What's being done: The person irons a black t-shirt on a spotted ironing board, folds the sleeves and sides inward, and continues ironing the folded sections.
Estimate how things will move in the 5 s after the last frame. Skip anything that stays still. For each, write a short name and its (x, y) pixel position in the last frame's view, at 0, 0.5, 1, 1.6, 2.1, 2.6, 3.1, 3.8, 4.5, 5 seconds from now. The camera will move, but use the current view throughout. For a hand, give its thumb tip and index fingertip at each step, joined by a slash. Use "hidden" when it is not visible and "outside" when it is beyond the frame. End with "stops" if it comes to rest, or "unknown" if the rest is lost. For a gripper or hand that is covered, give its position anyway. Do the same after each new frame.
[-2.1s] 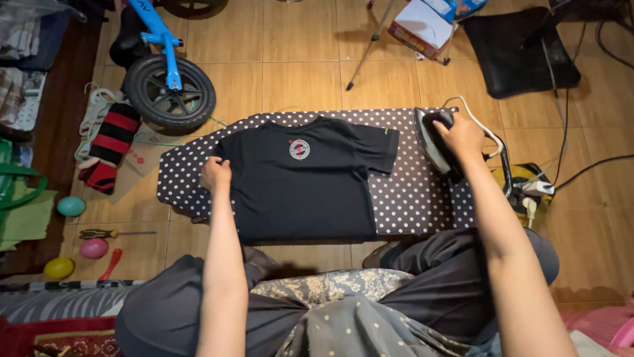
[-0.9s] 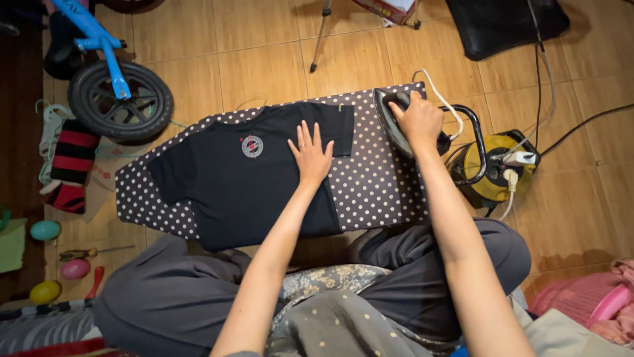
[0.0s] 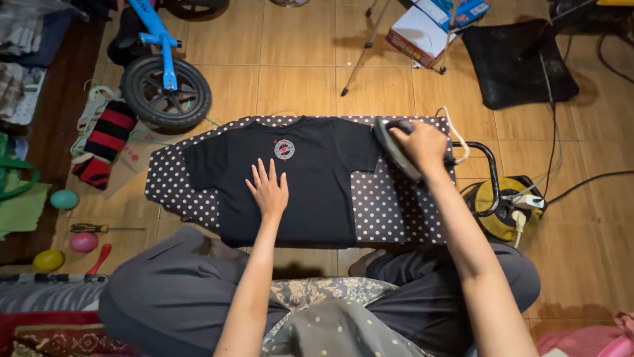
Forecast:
black clothes iron: (406, 148) (378, 152) (385, 159) (386, 160) (252, 166) (211, 162) (212, 156) (254, 137) (280, 187) (318, 141)
left hand: (285, 175)/(271, 159) (271, 178)/(259, 163) (262, 178)/(248, 164) (206, 184)/(189, 179) (185, 187)/(184, 185) (181, 192)/(182, 191) (185, 191)/(183, 191) (204, 182)/(185, 191) (205, 182)/(186, 190) (223, 180)/(200, 177)
right hand: (393, 131)/(409, 127) (361, 139)/(380, 135) (371, 150)/(386, 140) (376, 145)/(394, 137) (250, 172)/(263, 149) (211, 171)/(222, 149) (205, 162)/(220, 143) (242, 127)/(262, 121) (272, 193)/(287, 177) (300, 141)/(318, 134)

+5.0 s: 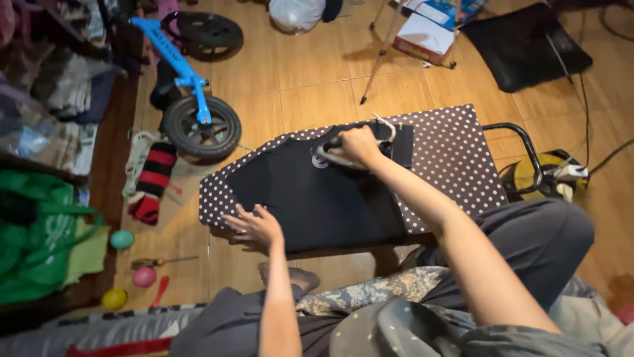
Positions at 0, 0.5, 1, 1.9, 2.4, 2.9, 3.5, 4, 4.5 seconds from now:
black t-shirt: (325, 190) (325, 190) (325, 190) (325, 190) (317, 183) (320, 183) (319, 183) (310, 182) (306, 184)
black clothes iron: (349, 152) (420, 148) (398, 131) (464, 132) stops
left hand: (258, 204)/(236, 204) (251, 195)/(232, 203) (246, 195)/(240, 199) (255, 192)/(230, 194) (245, 177)/(238, 174) (349, 189)/(345, 185) (392, 233)/(388, 231) (368, 238)/(363, 228) (359, 248)/(346, 241)
right hand: (328, 155)/(344, 146) (402, 153)/(419, 138) (382, 137)/(396, 125) (370, 161)/(371, 135) (336, 171)/(343, 146) (360, 125)/(359, 107) (392, 107)/(393, 107) (354, 98)/(356, 91) (313, 110)/(317, 104)

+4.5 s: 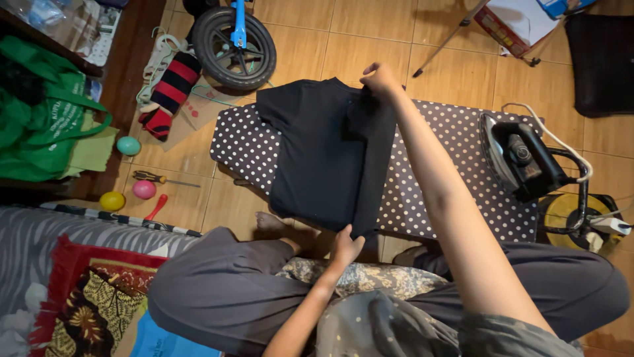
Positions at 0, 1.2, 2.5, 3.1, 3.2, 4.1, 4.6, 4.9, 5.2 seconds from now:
left hand: (361, 236)/(350, 224) (354, 259)/(350, 254) (356, 258)/(348, 251) (346, 258)/(337, 241) (349, 251)/(335, 231) (340, 236)/(329, 230) (345, 243)/(343, 241) (345, 243)/(347, 239) (348, 244)/(349, 241)
right hand: (361, 81)/(367, 75) (399, 93)/(404, 85) (370, 83)/(374, 81) (371, 164)/(388, 145) (375, 184)/(394, 168) (357, 250)/(355, 250) (347, 278)/(352, 263) (343, 273)/(349, 260) (339, 269)/(346, 269)

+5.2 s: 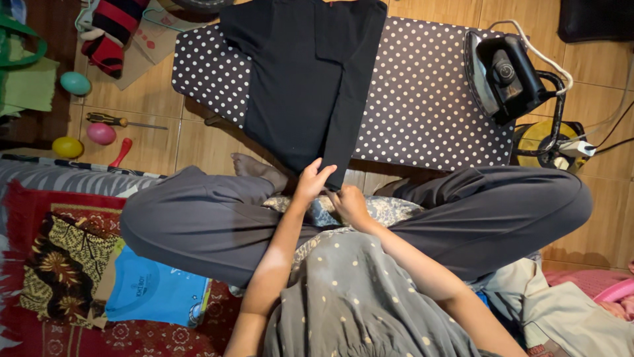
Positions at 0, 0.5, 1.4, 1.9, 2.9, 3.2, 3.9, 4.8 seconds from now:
black t-shirt: (309, 83) (308, 83) (310, 80) (310, 85) (324, 84) (328, 86) (328, 76) (328, 76)
black clothes iron: (505, 76) (505, 76) (505, 76) (505, 76) (505, 76) (505, 76) (505, 76) (470, 87)
left hand: (334, 166)/(335, 164) (332, 174)/(330, 170) (322, 191)/(317, 184) (329, 148)/(322, 135) (382, 23)/(372, 19) (378, 9)/(371, 11) (382, 113)/(378, 87) (324, 132)/(321, 133)
right hand: (325, 191)/(332, 191) (325, 192)/(332, 174) (337, 173)/(337, 167) (337, 171)/(333, 170) (346, 173)/(350, 175) (359, 172)/(363, 175) (373, 175)/(386, 160) (467, 57)/(490, 46)

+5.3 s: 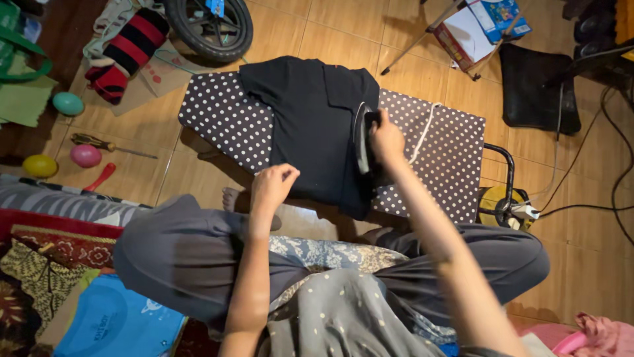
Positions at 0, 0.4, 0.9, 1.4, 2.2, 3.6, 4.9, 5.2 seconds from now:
black clothes iron: (369, 141) (369, 132) (361, 172) (368, 172) (367, 142) (371, 102) (457, 153) (457, 153)
left hand: (297, 171)/(294, 172) (295, 174)/(289, 165) (294, 179)/(287, 168) (297, 179)/(294, 177) (340, 210)/(334, 210) (313, 187)/(307, 185) (283, 155)/(263, 146) (342, 141)/(333, 120)
right hand: (374, 120)/(381, 106) (377, 111)/(384, 104) (369, 151)/(377, 139) (375, 158)/(381, 145) (372, 125)/(379, 116) (374, 81)/(386, 80) (369, 129)/(377, 142) (353, 165)/(361, 168)

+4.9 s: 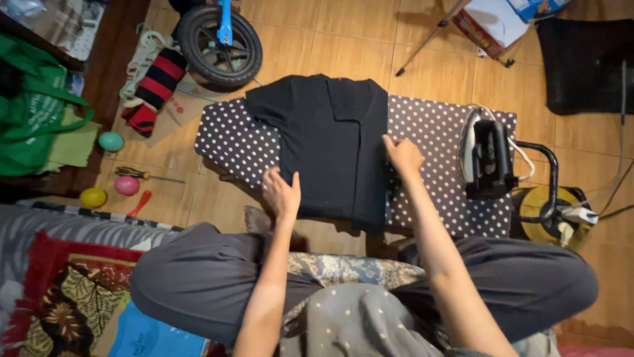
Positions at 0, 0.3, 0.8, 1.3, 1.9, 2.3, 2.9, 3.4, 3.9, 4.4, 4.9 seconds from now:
black t-shirt: (331, 149) (331, 149) (327, 155) (324, 148) (324, 148) (333, 142) (335, 148) (345, 155) (348, 154) (352, 154) (348, 164)
left hand: (295, 173)/(276, 166) (354, 153)/(342, 133) (388, 165)/(377, 137) (375, 205)/(367, 179) (290, 195)/(266, 185) (290, 191)/(275, 190) (305, 226)/(294, 215) (321, 241)/(312, 218) (321, 224)/(312, 215) (320, 224)/(306, 216) (317, 228)/(307, 222)
right hand: (383, 137)/(394, 149) (369, 175)/(379, 177) (357, 221)/(358, 217) (373, 151)/(385, 133) (292, 88)/(290, 82) (261, 108)/(254, 111) (298, 81)/(298, 84) (351, 107)/(348, 104) (370, 104)/(370, 99) (366, 101)/(383, 96) (367, 99)/(375, 89)

